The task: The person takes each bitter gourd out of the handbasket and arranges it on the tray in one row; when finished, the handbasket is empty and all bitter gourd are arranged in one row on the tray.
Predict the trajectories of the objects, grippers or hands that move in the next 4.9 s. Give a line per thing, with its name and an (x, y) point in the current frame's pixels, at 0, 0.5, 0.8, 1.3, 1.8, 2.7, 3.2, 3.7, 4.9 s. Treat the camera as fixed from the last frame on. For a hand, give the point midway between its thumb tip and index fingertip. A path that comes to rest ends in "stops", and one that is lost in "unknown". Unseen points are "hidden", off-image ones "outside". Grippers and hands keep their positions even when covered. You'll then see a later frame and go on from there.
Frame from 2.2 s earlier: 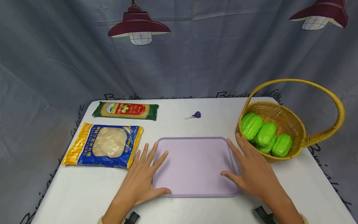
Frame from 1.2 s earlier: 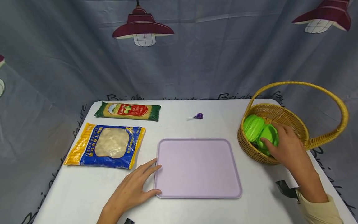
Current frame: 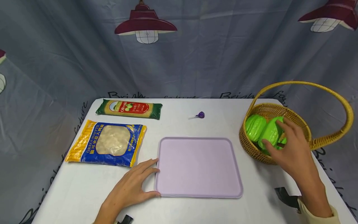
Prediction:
green bitter gourd: (271, 133) (242, 136) (219, 142) (192, 150) (177, 153) (168, 153) stops
right hand: (275, 133) (245, 137) (222, 143) (193, 151) (178, 153) (168, 152) (167, 151) (176, 147) (234, 133)

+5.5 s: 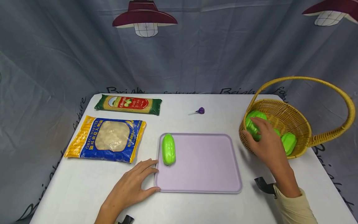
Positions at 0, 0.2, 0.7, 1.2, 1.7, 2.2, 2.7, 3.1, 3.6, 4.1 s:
green bitter gourd: (258, 120) (258, 120) (256, 124) (255, 123) (255, 122) (257, 121) (252, 120) (239, 123) (220, 133) (206, 142)
right hand: (252, 126) (258, 124) (262, 123) (262, 123) (262, 122) (263, 121) (257, 121) (245, 124) (224, 135) (209, 143)

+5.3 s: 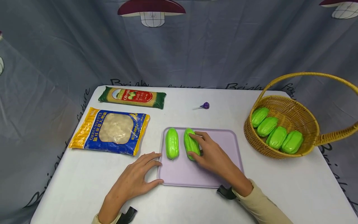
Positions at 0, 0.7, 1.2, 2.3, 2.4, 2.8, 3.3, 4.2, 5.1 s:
right hand: (192, 144) (187, 143) (186, 143) (203, 136) (206, 135) (223, 131) (247, 125) (269, 122) (273, 122)

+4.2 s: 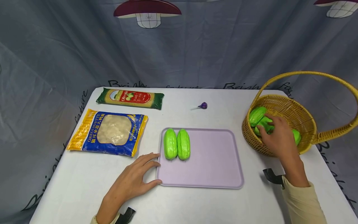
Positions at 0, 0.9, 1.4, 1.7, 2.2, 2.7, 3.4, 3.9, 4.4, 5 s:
green bitter gourd: (264, 126) (263, 125) (264, 124) (265, 123) (268, 120) (267, 119) (258, 120) (240, 123) (223, 130) (209, 136)
right hand: (267, 121) (270, 121) (266, 121) (269, 121) (271, 119) (269, 119) (261, 121) (242, 125) (224, 133) (210, 140)

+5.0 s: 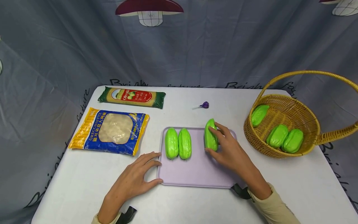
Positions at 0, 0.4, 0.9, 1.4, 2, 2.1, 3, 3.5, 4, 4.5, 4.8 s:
green bitter gourd: (211, 136) (205, 139) (199, 141) stops
right hand: (212, 140) (205, 143) (200, 146) (198, 146) (198, 146) (200, 144) (225, 129) (243, 120) (257, 114) (262, 112) (262, 114)

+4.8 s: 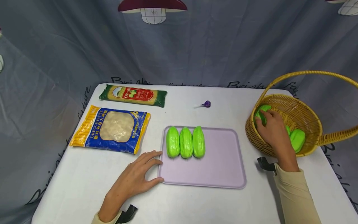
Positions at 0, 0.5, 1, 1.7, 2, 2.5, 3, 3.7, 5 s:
green bitter gourd: (262, 114) (261, 118) (265, 118) (267, 116) (262, 117) (251, 122) (238, 126) (222, 135) (211, 142)
right hand: (264, 114) (265, 120) (269, 117) (272, 117) (266, 119) (255, 123) (241, 128) (225, 137) (214, 142)

